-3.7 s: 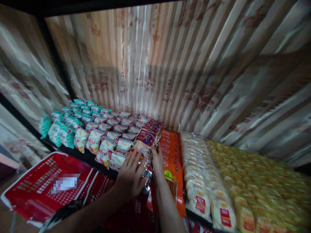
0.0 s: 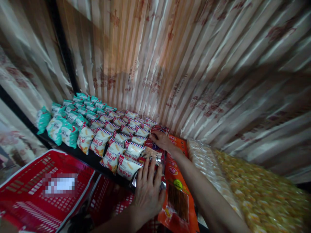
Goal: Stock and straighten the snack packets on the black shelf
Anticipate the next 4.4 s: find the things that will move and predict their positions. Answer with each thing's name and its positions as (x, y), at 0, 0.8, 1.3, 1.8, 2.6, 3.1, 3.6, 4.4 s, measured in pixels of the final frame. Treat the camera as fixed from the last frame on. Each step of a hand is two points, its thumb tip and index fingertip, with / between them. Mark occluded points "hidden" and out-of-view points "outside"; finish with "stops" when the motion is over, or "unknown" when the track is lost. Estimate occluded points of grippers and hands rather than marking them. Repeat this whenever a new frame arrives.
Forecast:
dark red and silver foil snack packet: (152, 166) (152, 178) (145, 182) stops
white snack bag with striped edges: (128, 168) (128, 168) (128, 168) (125, 166) (128, 164) (127, 161) (126, 165) (123, 165)
white snack bag with striped edges: (113, 156) (113, 156) (113, 156) (112, 152) (107, 154) (107, 154) (107, 153) (109, 156)
left hand: (164, 188)/(162, 166) (146, 188)/(152, 177) (116, 177)/(112, 168) (111, 163)/(104, 152) (123, 174)/(123, 160) (123, 168)/(125, 156) (116, 166)/(114, 152) (96, 151)/(91, 144)
right hand: (151, 136)/(150, 134) (152, 141)/(150, 137) (128, 172)/(128, 161) (132, 161)/(131, 158) (133, 163)/(135, 156) (131, 156)/(134, 153) (133, 164)/(137, 153) (133, 164)/(137, 154)

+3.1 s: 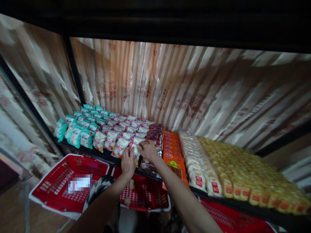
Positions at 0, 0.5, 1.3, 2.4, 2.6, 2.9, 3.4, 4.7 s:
left hand: (133, 157)/(133, 148) (128, 155)/(125, 145) (111, 148)/(106, 143) (121, 151)/(116, 142) (122, 151)/(115, 142) (128, 158)/(129, 152) (133, 166)/(136, 163) (156, 161)/(156, 153)
right hand: (138, 147)/(139, 145) (140, 151)/(141, 145) (140, 152)/(142, 145) (140, 153)/(142, 144) (140, 153)/(142, 144) (142, 153)/(143, 147) (170, 165)/(168, 158) (163, 154)/(161, 150)

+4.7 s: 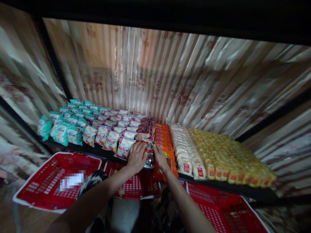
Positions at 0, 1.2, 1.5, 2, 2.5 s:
dark red and silver foil snack packet: (144, 155) (138, 154) stops
left hand: (146, 152)/(147, 145) outside outside outside outside
right hand: (154, 145)/(152, 142) (106, 226)/(117, 206) outside (42, 229)/(67, 206) (38, 192)/(54, 184)

